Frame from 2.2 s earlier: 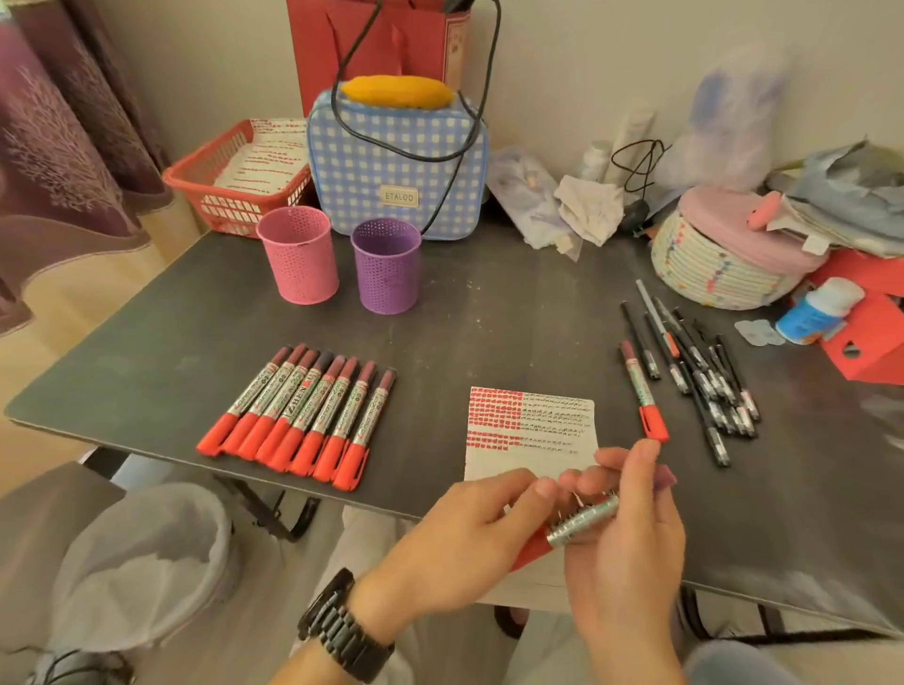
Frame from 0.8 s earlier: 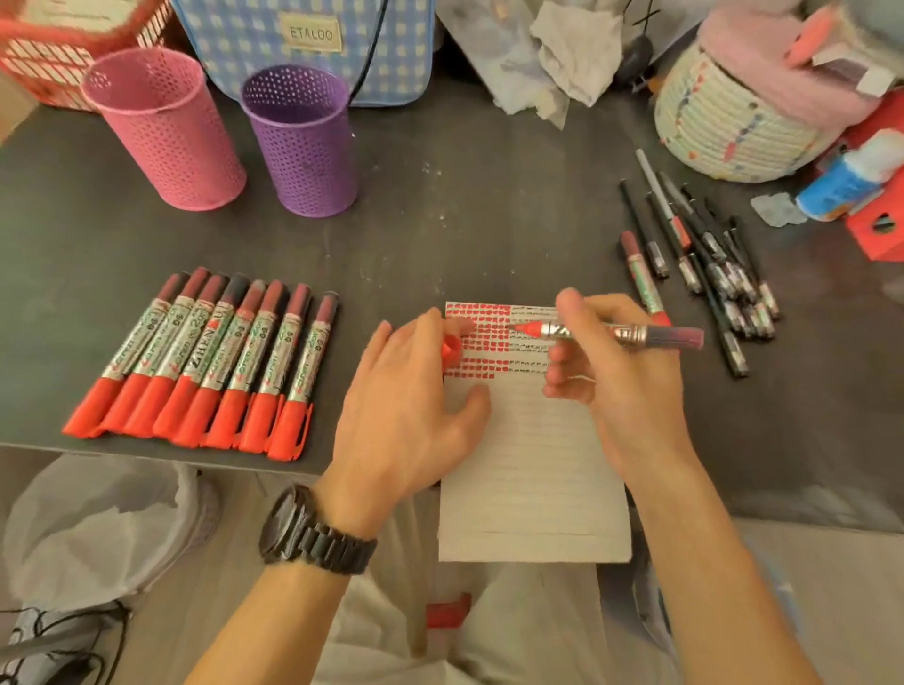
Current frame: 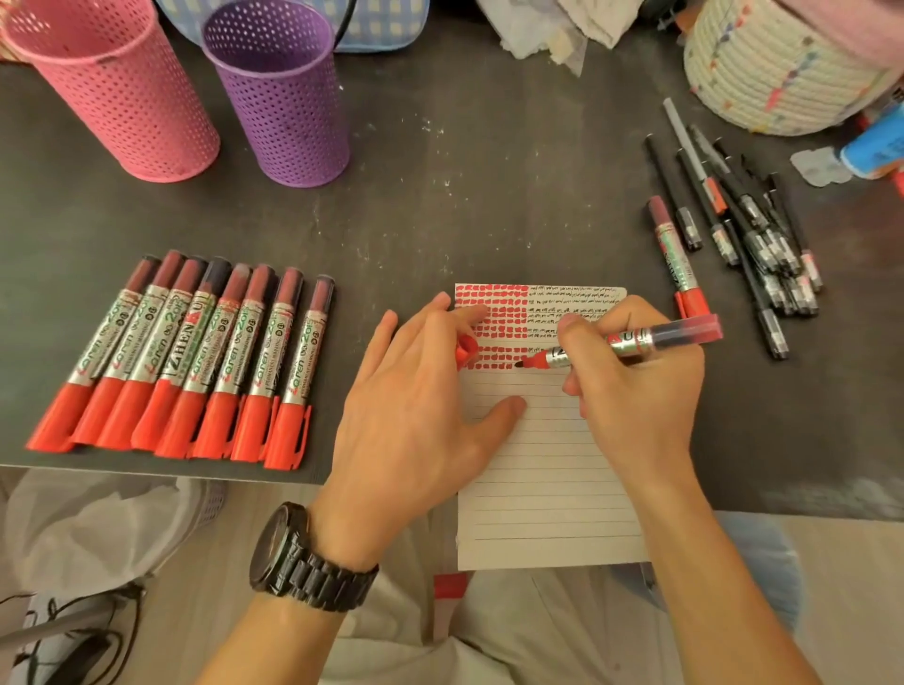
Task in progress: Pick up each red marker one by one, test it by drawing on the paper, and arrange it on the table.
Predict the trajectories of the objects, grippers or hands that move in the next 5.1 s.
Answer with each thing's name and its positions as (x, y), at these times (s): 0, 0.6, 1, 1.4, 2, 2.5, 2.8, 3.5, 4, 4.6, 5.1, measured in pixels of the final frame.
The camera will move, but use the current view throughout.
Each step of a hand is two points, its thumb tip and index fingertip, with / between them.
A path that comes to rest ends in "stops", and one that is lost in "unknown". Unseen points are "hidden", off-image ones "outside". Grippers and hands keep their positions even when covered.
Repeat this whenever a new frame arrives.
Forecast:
red marker: (624, 345) (619, 343) (619, 344) (619, 346) (668, 334) (807, 382) (842, 386) (886, 398) (821, 401) (827, 395) (587, 610)
red marker cap: (465, 350) (465, 352) (466, 350) (466, 351) (463, 347) (456, 335) (551, 290) (631, 339) (664, 358) (661, 325) (558, 390)
left hand: (522, 400)/(477, 328) (523, 400)/(479, 335) (523, 400)/(474, 346) (523, 402)/(475, 346) (523, 399)/(479, 335) (490, 338)/(495, 334) (581, 297)/(572, 280) (646, 348)/(679, 329) (688, 372)/(712, 342) (723, 282)/(695, 179) (472, 291)/(424, 404)
right hand: (570, 313)/(584, 355) (567, 314)/(576, 354) (569, 315)/(580, 353) (570, 316)/(577, 352) (626, 280)/(640, 333) (760, 364)/(730, 353) (785, 361)/(764, 358) (854, 394)/(744, 350) (803, 397)/(720, 363) (786, 408)/(718, 361) (555, 600)/(539, 563)

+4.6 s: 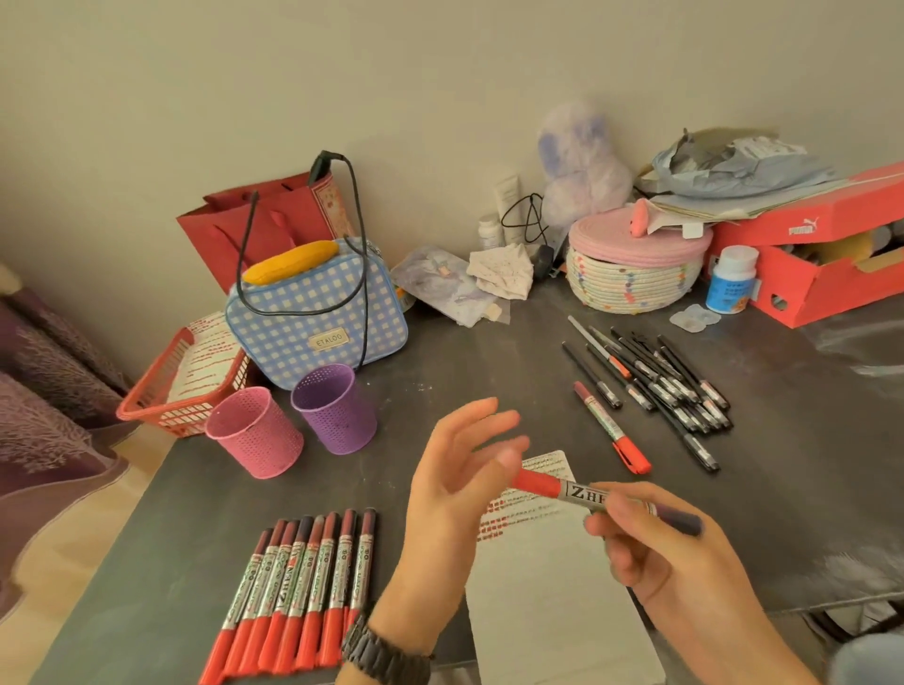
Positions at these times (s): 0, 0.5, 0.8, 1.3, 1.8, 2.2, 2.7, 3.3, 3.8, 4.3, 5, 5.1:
red marker: (596, 499) (500, 648) (496, 666) (457, 631) (238, 582) (214, 595) stops
red marker: (610, 427) (610, 427) (610, 427) (610, 427) (610, 427) (610, 427) (610, 427) (610, 427) (605, 421) (591, 422) (577, 531) (579, 544)
red marker cap: (534, 482) (486, 539) (454, 577) (396, 645) (201, 659) (196, 648) (194, 654) hidden hidden hidden (196, 659) (196, 659)
red marker cap: (631, 456) (631, 456) (631, 456) (631, 456) (631, 456) (631, 456) (631, 456) (631, 456) (634, 461) (589, 450) (528, 555) hidden
left hand: (520, 457)/(505, 409) (424, 495)/(404, 566) (428, 503)/(410, 580) (391, 600)/(428, 604) (185, 665)/(205, 643) (185, 639)/(197, 620) (199, 641)/(206, 625) (294, 566)/(295, 536) (642, 467)/(641, 438) (606, 443)/(598, 435) (505, 526)/(546, 576) (498, 543)/(529, 597)
right hand: (614, 511)/(585, 492) (489, 671)/(488, 657) outside/(496, 674) (462, 607)/(444, 616) (339, 581)/(333, 542) (290, 659)/(337, 535) (315, 673)/(333, 542) (413, 584)/(415, 506) (670, 534)/(651, 519) (670, 537)/(651, 517) (567, 498)/(552, 525) (570, 494)/(561, 547)

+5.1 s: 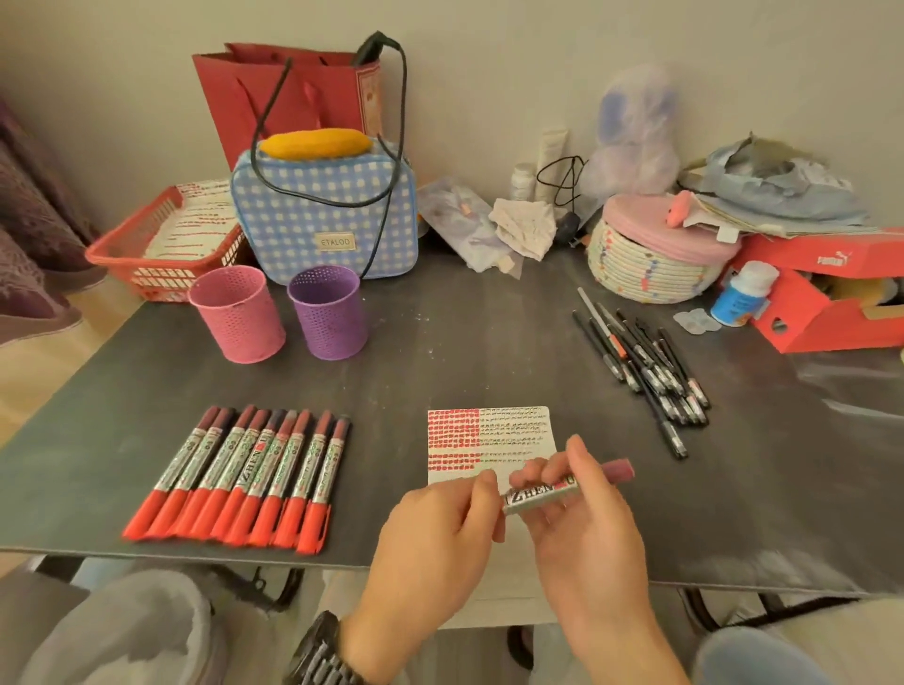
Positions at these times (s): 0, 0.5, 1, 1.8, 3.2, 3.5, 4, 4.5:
red marker: (551, 491) (503, 560) (614, 455) (547, 431) (538, 436) (539, 435) (556, 428) (575, 441)
left hand: (486, 469)/(498, 526) (462, 516)/(434, 578) (412, 450)/(425, 515) (475, 488)/(445, 433) (475, 488)/(446, 440) (474, 490)/(446, 439) (475, 489)/(448, 443) (450, 462)/(450, 437)
right hand: (568, 440)/(549, 485) (545, 474)/(565, 538) (650, 410)/(609, 443) (504, 416)/(515, 442) (499, 426)/(508, 449) (500, 425)/(507, 449) (517, 410)/(530, 438) (588, 433)/(545, 421)

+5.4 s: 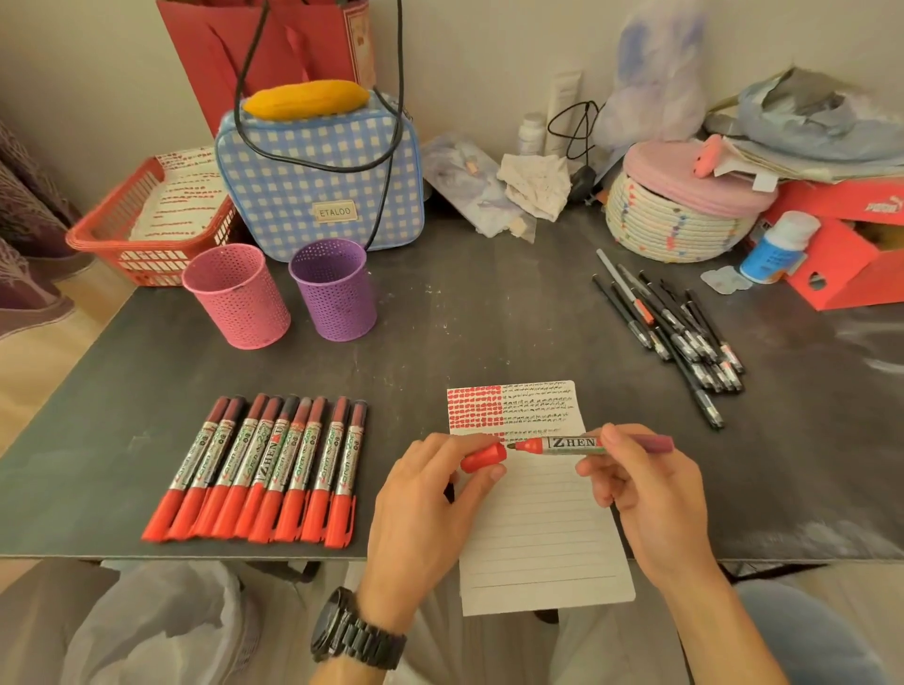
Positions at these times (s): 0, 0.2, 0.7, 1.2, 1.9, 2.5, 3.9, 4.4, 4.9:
red marker: (590, 445) (575, 453) (526, 467) (504, 489) (496, 557) (498, 559) (159, 459) (174, 453) (171, 463)
red marker cap: (483, 458) (488, 462) (471, 457) (455, 443) (479, 518) (485, 522) hidden hidden hidden
left hand: (501, 467)/(496, 442) (501, 471)/(501, 440) (490, 465)/(485, 428) (407, 392)/(450, 371) (464, 398)/(435, 470) (480, 398)/(442, 466) (137, 480)/(147, 468) (144, 474)/(156, 463) (160, 473)/(161, 465)
right hand: (599, 425)/(586, 435) (585, 435)/(573, 448) (544, 464)/(541, 465) (535, 506)/(492, 511) (518, 575)/(475, 607) (515, 576)/(471, 616) (267, 564)/(325, 417) (291, 549)/(338, 423) (299, 543)/(338, 427)

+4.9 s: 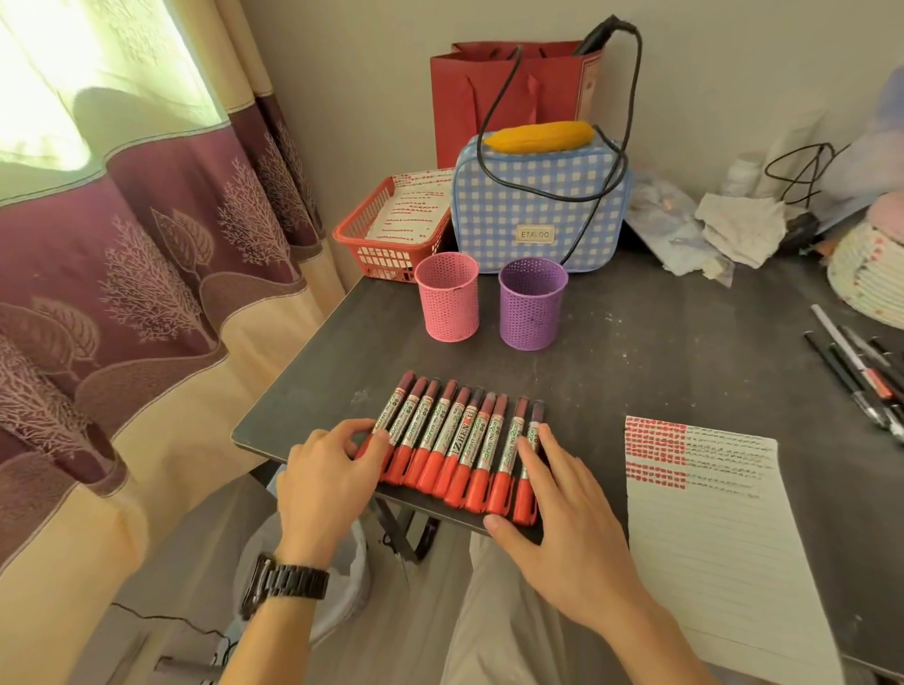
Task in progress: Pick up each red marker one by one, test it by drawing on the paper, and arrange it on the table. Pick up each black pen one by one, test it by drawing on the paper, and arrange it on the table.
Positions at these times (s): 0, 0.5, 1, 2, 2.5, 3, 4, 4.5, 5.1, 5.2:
black pen: (845, 379) (845, 379) (845, 379) (752, 329) (797, 529) (812, 560) (784, 475) (775, 477) stops
black pen cap: hidden hidden hidden hidden (720, 526) (710, 555) (640, 466) stops
left hand: (383, 425)/(377, 420) (543, 420)/(545, 393) (872, 435)/(879, 407) (715, 349)/(750, 349) (774, 530)/(786, 533) (760, 563)/(743, 548) (674, 506)/(654, 460) stops
right hand: (484, 516)/(528, 424) (732, 519)/(724, 478) (875, 547)/(840, 494) (847, 540)/(837, 499) (823, 522)/(789, 522) (763, 539)/(748, 545) (713, 440)/(738, 485) (713, 460)/(729, 490) stops

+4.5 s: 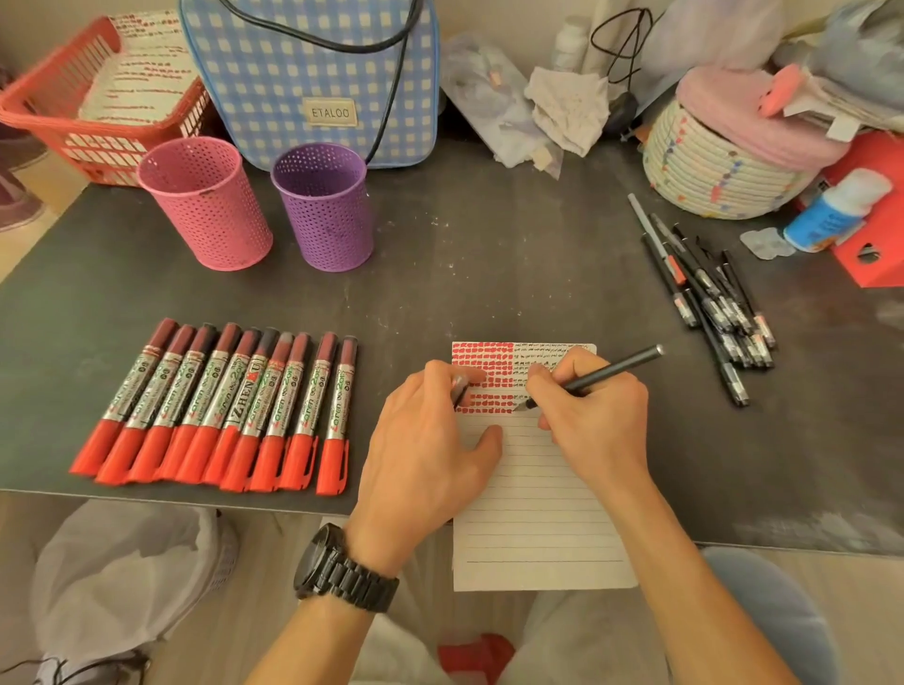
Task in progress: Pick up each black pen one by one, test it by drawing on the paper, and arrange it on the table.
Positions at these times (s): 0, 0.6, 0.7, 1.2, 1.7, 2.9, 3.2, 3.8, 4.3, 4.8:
black pen: (590, 379) (591, 379) (591, 380) (591, 378) (653, 393) (629, 415) (620, 419) (562, 426) (645, 406) (673, 444)
black pen cap: (459, 390) (458, 390) (458, 391) (458, 390) (466, 397) (482, 407) (485, 410) (484, 430) (579, 428) (682, 494)
left hand: (498, 429)/(475, 381) (499, 430)/(476, 387) (497, 430)/(476, 384) (498, 430)/(477, 387) (502, 429)/(486, 379) (495, 414)/(507, 388) (493, 415)/(506, 391) (502, 432)/(512, 404) (520, 437)/(498, 369) (519, 437)/(495, 371)
right hand: (536, 372)/(549, 401) (538, 372)/(551, 402) (538, 373)/(552, 402) (540, 370)/(555, 400) (613, 379)/(589, 365) (611, 412)/(606, 402) (603, 418)/(595, 407) (557, 427)/(548, 409) (610, 404)/(595, 403) (658, 444)/(663, 407)

